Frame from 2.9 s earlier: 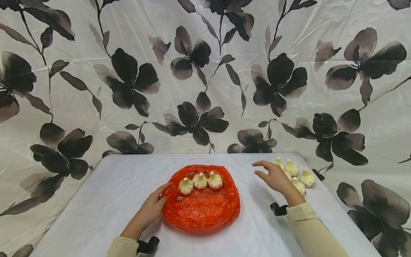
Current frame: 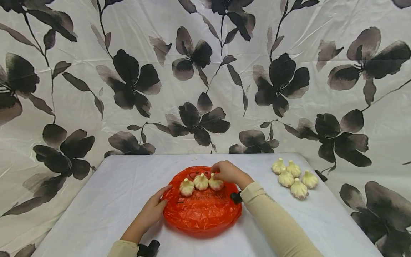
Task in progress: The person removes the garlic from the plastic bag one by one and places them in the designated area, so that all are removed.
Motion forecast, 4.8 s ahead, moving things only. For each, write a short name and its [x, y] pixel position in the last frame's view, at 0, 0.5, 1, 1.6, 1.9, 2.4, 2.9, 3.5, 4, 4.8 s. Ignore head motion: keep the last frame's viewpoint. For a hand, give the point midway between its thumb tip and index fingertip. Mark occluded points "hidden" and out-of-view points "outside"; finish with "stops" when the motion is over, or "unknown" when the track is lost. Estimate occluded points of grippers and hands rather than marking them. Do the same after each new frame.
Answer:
white garlic bulb: [216, 183] [216, 184] [215, 182] [223, 172] [230, 167] [245, 165] [258, 166] [267, 170] [270, 171] [270, 173]
right hand: [206, 175] [206, 178] [205, 173] [216, 163] [224, 159] [240, 157] [252, 158] [262, 161] stops

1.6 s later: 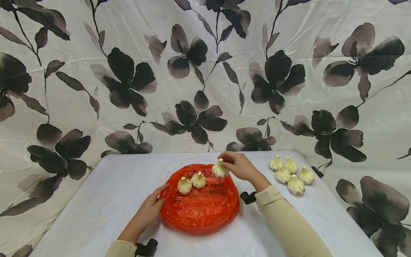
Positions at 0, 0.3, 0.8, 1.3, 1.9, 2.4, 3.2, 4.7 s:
white garlic bulb: [220, 170] [227, 165] [242, 162] [255, 164] [264, 168] [266, 168] [267, 170] hidden
right hand: [213, 161] [221, 157] [236, 154] [249, 155] [259, 159] [261, 160] [261, 161] [244, 156]

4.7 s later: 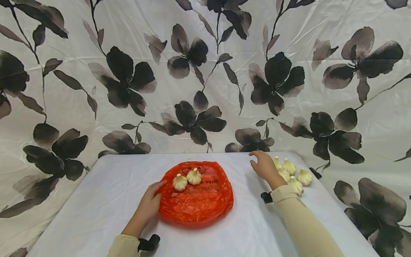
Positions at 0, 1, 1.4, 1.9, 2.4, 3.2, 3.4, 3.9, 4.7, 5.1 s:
white garlic bulb: [194, 177] [194, 177] [194, 177] [194, 177] [193, 177] [194, 178] [195, 178] [196, 177] [207, 171] [217, 169]
right hand: [243, 157] [214, 157] [204, 157] [193, 163] [190, 167] [189, 171] [190, 170] [193, 169] [202, 163] [213, 160]

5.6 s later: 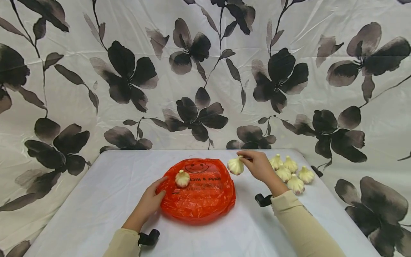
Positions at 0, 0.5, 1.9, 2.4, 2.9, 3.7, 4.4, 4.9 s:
white garlic bulb: [236, 166] [252, 167] [274, 179] stops
right hand: [232, 156] [248, 155] [267, 169] [270, 172] [268, 170] [247, 164] [221, 162] [207, 162]

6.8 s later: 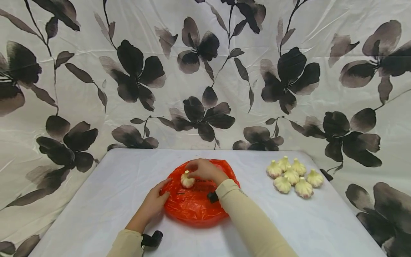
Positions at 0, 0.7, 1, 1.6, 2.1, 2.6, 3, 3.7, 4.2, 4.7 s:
white garlic bulb: [187, 180] [191, 178] [197, 174] [205, 173] [217, 172] [232, 171] [248, 172] [271, 178] [284, 186] [292, 195]
right hand: [181, 172] [184, 166] [190, 163] [199, 164] [210, 164] [227, 162] [242, 164] [266, 168] [278, 177] [286, 186]

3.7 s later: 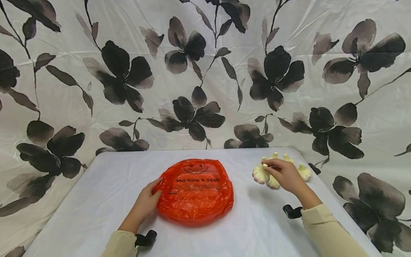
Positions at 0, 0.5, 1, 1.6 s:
white garlic bulb: [261, 174] [274, 181] [282, 190] [286, 193]
right hand: [256, 165] [268, 173] [276, 182] [280, 185]

